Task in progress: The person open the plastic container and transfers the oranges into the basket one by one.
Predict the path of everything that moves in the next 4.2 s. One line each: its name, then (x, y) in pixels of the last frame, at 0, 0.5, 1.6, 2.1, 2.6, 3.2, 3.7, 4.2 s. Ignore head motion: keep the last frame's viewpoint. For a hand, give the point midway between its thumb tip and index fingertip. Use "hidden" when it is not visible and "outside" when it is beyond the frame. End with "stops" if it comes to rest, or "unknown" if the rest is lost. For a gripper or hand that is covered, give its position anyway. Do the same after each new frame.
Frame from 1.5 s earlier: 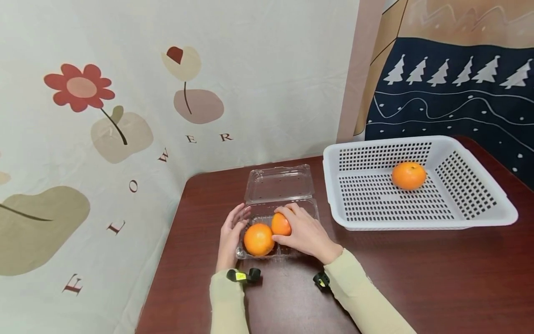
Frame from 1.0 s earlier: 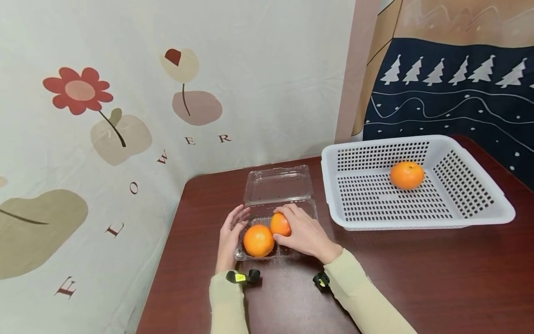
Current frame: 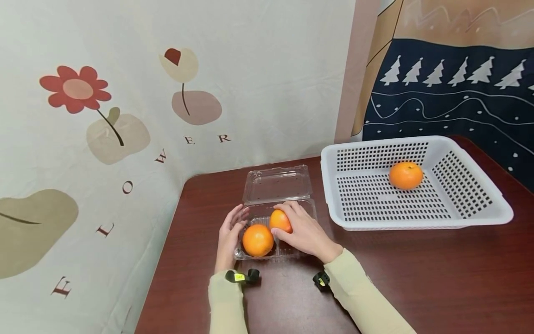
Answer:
orange: (282, 223) (282, 226) (281, 223) (281, 222) (283, 220) (285, 215) (286, 213) (288, 211)
right hand: (266, 220) (268, 225) (267, 224) (267, 221) (268, 218) (271, 216) (274, 214) (276, 213)

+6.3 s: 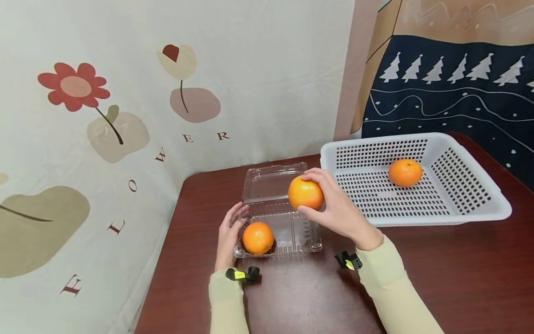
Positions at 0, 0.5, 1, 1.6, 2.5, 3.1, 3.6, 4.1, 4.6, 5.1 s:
orange: (305, 193) (314, 190) (320, 190) (333, 181) (345, 169) (348, 164) (350, 160) (351, 158) (354, 160) (357, 162)
right hand: (293, 195) (302, 192) (308, 192) (323, 183) (333, 172) (337, 166) (339, 161) (340, 160) (343, 161) (347, 162)

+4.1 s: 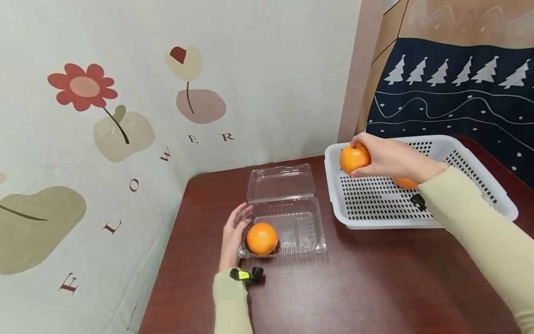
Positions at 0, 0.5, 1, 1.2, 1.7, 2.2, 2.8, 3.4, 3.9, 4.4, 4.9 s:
orange: (355, 160) (359, 161) (361, 163) (363, 163) (366, 165) (364, 165) (367, 166) (368, 170) stops
right hand: (345, 161) (348, 163) (351, 163) (353, 163) (357, 165) (355, 164) (359, 162) (358, 166) (359, 169) stops

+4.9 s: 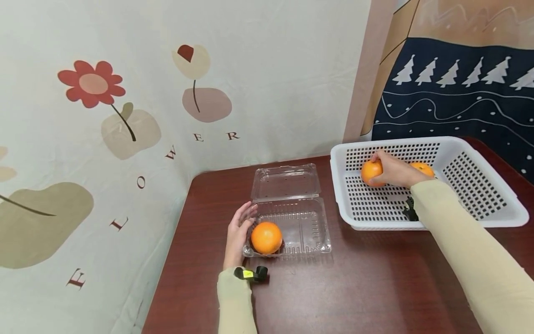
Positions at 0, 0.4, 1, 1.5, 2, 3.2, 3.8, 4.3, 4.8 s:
right hand: (365, 171) (364, 173) (367, 173) (369, 174) (371, 175) (369, 168) (360, 167) (351, 172) (343, 178)

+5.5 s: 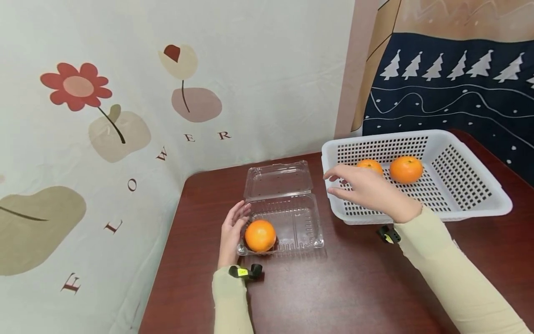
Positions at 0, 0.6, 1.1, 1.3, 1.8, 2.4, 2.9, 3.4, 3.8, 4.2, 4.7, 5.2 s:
right hand: (321, 186) (309, 195) (299, 207) (297, 210) (286, 214) (273, 217) (271, 217) (266, 224) (256, 235) (252, 238) (250, 235) (250, 231)

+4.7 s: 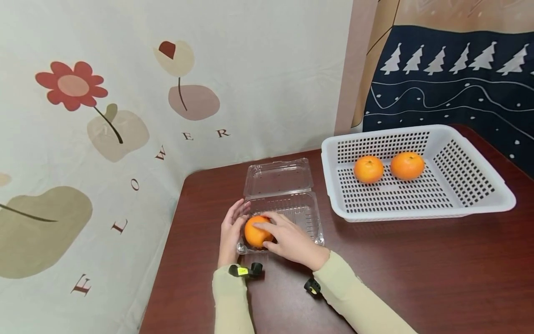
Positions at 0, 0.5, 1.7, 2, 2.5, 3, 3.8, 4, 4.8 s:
orange: (259, 232) (259, 229) (260, 230) (259, 231) (259, 232) (258, 231) (260, 231) (260, 229) (263, 219)
right hand: (251, 235) (250, 231) (247, 231) (248, 231) (249, 231) (248, 228) (249, 231) (249, 230) (252, 218)

